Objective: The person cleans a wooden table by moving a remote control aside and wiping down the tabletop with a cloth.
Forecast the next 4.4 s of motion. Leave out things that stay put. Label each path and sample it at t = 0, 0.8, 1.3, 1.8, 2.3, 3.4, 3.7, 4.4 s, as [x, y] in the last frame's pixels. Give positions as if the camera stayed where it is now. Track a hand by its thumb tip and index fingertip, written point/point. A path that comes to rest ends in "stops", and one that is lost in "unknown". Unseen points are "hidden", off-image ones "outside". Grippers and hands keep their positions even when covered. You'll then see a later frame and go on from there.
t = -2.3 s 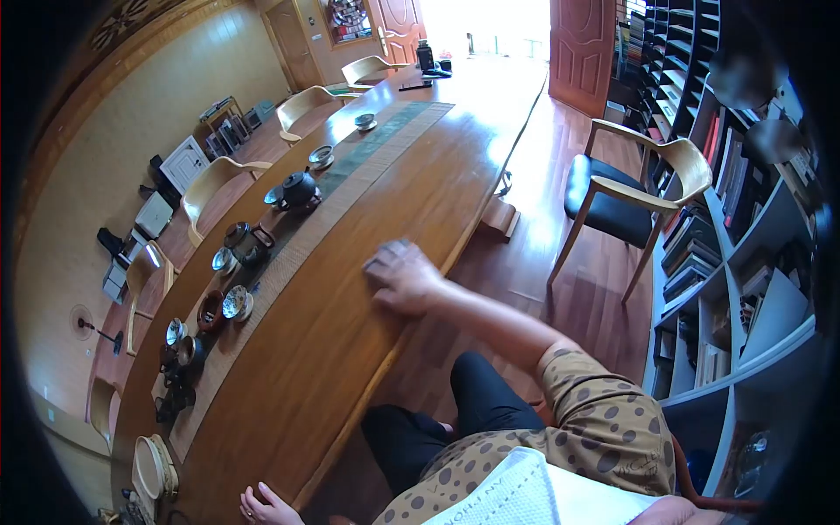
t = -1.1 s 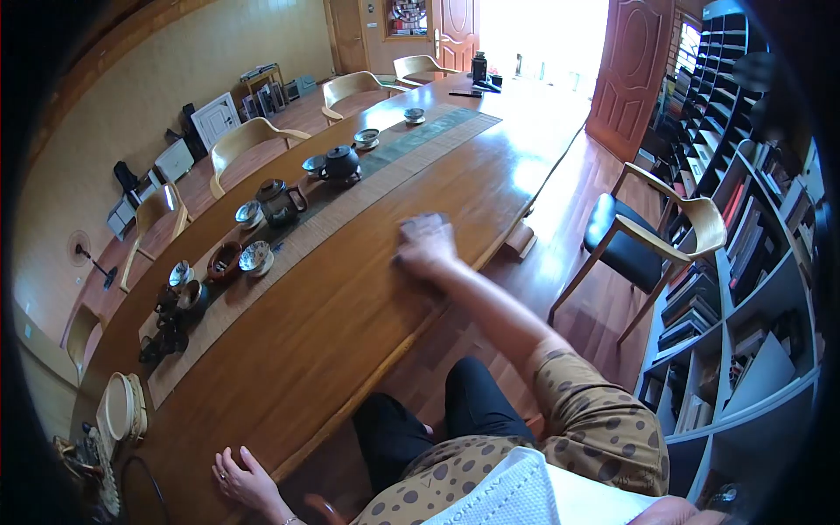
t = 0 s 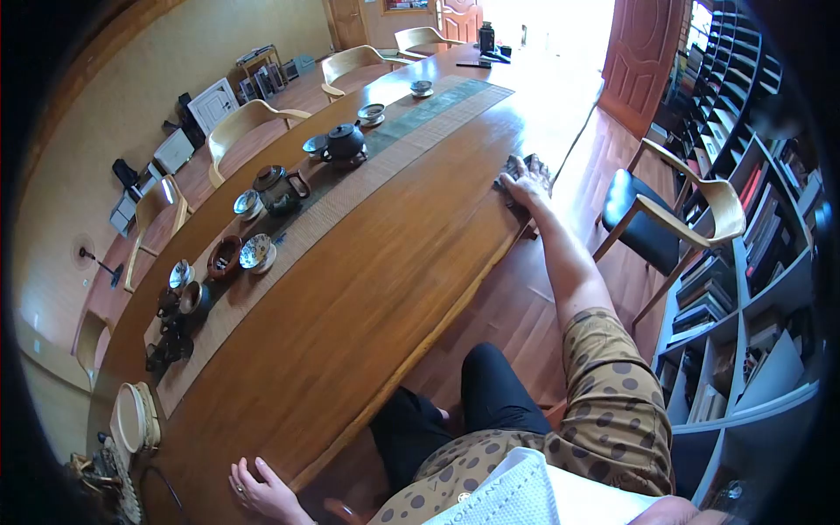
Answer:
dark grey cloth: [521, 180] [489, 158] [348, 222] [305, 325] [273, 325] [205, 423] [337, 309] outside
left hand: [255, 461]/[242, 463] [260, 453]/[241, 451] [257, 462]/[241, 458] [331, 354]/[292, 326] [288, 319]/[268, 302] [225, 398]/[206, 404] [398, 310]/[358, 276] [205, 514]/[191, 523]
right hand: [501, 176]/[518, 155] [468, 162]/[479, 142] [327, 250]/[333, 214] [346, 266]/[339, 231] [419, 246]/[421, 217] [419, 247]/[422, 218] [425, 237]/[423, 214] [424, 241]/[422, 217]

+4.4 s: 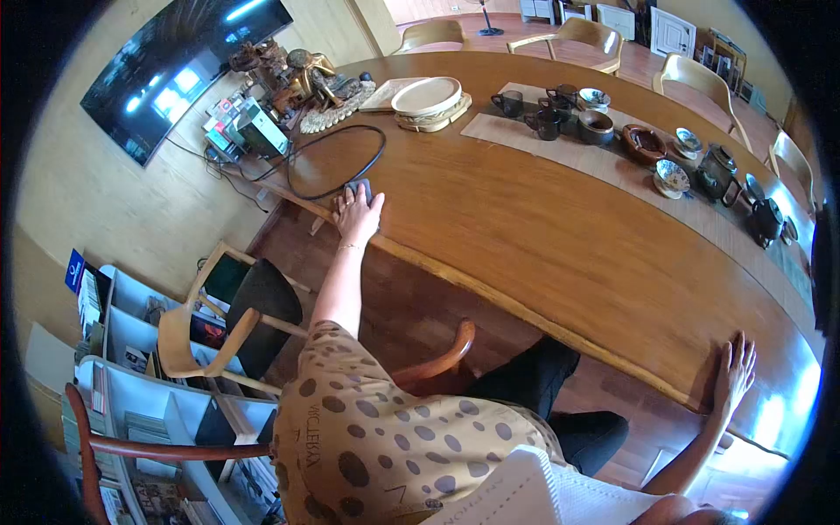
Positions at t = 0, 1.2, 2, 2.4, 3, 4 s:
dark grey cloth: [357, 196] [376, 174] [542, 185] [699, 286] [468, 158] [601, 273]
left hand: [382, 197]/[358, 184] [392, 173]/[374, 161] [562, 209]/[546, 172] [712, 316]/[719, 267] [481, 170]/[469, 150] [575, 295]/[589, 254]
right hand: [728, 347]/[744, 336] [730, 352]/[744, 339] [728, 347]/[744, 338] [730, 346]/[745, 338] [728, 348]/[744, 340] [586, 285]/[605, 259]

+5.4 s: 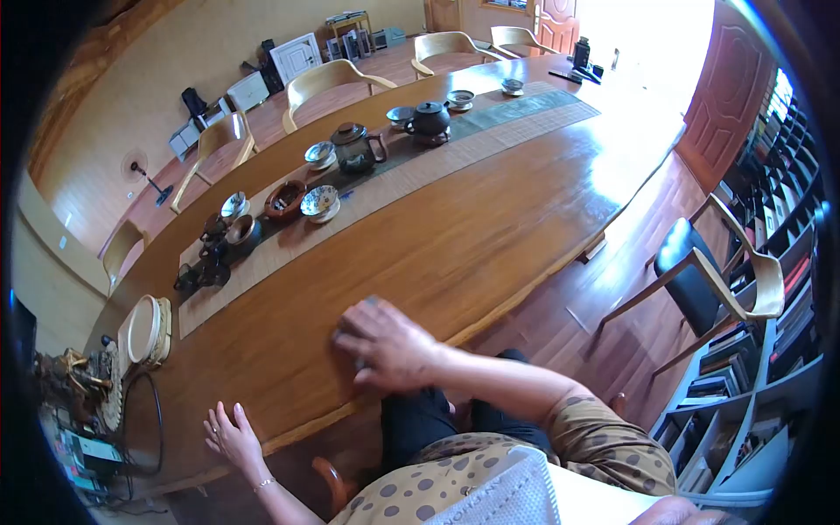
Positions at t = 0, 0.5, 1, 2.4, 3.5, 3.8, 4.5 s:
dark grey cloth: [358, 333] [509, 218] [370, 319] [358, 354] [372, 310] [524, 197] [351, 316]
right hand: [360, 378]/[342, 337] [505, 226]/[500, 202] [374, 351]/[360, 328] [374, 382]/[349, 354] [387, 339]/[368, 307] [509, 206]/[521, 184] [356, 339]/[343, 317]

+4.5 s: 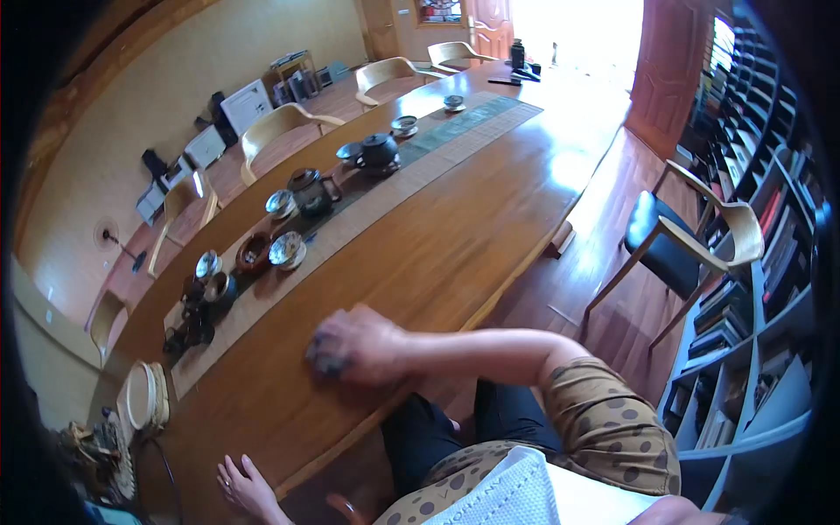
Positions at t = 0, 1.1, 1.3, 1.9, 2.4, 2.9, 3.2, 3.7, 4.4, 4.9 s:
dark grey cloth: [332, 352] [300, 354] [309, 335] [186, 489] [223, 513] [196, 513] [176, 499] [165, 485] [237, 414] [203, 518]
left hand: [244, 458]/[225, 457] [296, 348]/[266, 334] [324, 326]/[294, 311] [181, 479]/[170, 481] [220, 501]/[203, 513] [188, 501]/[176, 510] [171, 488]/[159, 495] [159, 474]/[151, 485] [249, 405]/[222, 390] [198, 509]/[184, 511]
right hand: [341, 373]/[324, 354] [362, 295]/[361, 262] [393, 284]/[394, 254] [399, 278]/[402, 252] [397, 281]/[399, 258] [405, 275]/[403, 256] [404, 275]/[404, 253] [399, 277]/[399, 256] [393, 287]/[396, 260] [396, 285]/[397, 258]

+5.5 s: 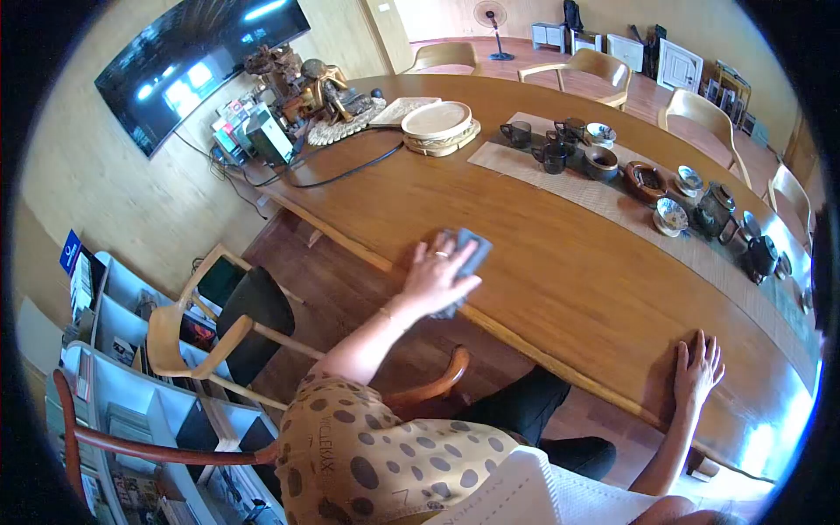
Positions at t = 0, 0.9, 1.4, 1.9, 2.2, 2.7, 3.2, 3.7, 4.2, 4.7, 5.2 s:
dark grey cloth: [459, 269] [363, 166] [368, 151] [290, 199] [329, 168] [351, 177] [524, 199] [343, 221] [406, 267] [348, 249] [370, 258]
left hand: [474, 280]/[470, 241] [373, 158]/[355, 151] [379, 145]/[361, 139] [292, 190]/[279, 190] [334, 160]/[318, 160] [363, 166]/[338, 169] [546, 202]/[522, 176] [364, 208]/[341, 204] [418, 265]/[396, 242] [328, 233]/[342, 232] [348, 240]/[361, 233]
right hand: [685, 347]/[705, 334] [660, 326]/[686, 319] [657, 326]/[684, 315] [662, 331]/[685, 324] [662, 336]/[687, 328] [656, 327]/[685, 318] [650, 327]/[680, 314] stops

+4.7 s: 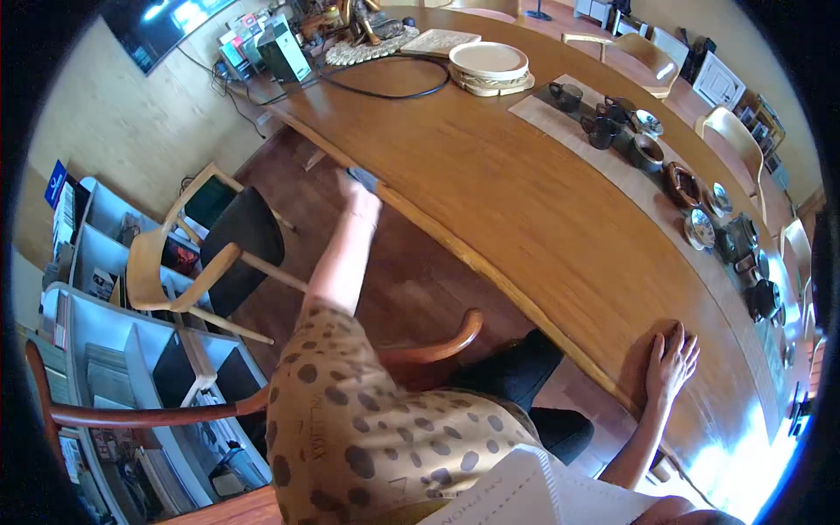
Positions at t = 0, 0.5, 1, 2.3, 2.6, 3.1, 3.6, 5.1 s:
dark grey cloth: [362, 181] [385, 194] [550, 257] [703, 356] [683, 319] [673, 300] [675, 294] [741, 418]
left hand: [340, 160]/[357, 161] [363, 171]/[377, 165] [548, 283]/[548, 238] [660, 318]/[684, 293] [510, 225]/[496, 195] [518, 229]/[504, 205] stops
right hand: [661, 338]/[684, 328] [661, 338]/[684, 327] [663, 338]/[686, 329] [702, 372]/[727, 367] [652, 289]/[673, 283] [681, 288]/[678, 283] [669, 291]/[686, 288] [738, 412]/[748, 400]

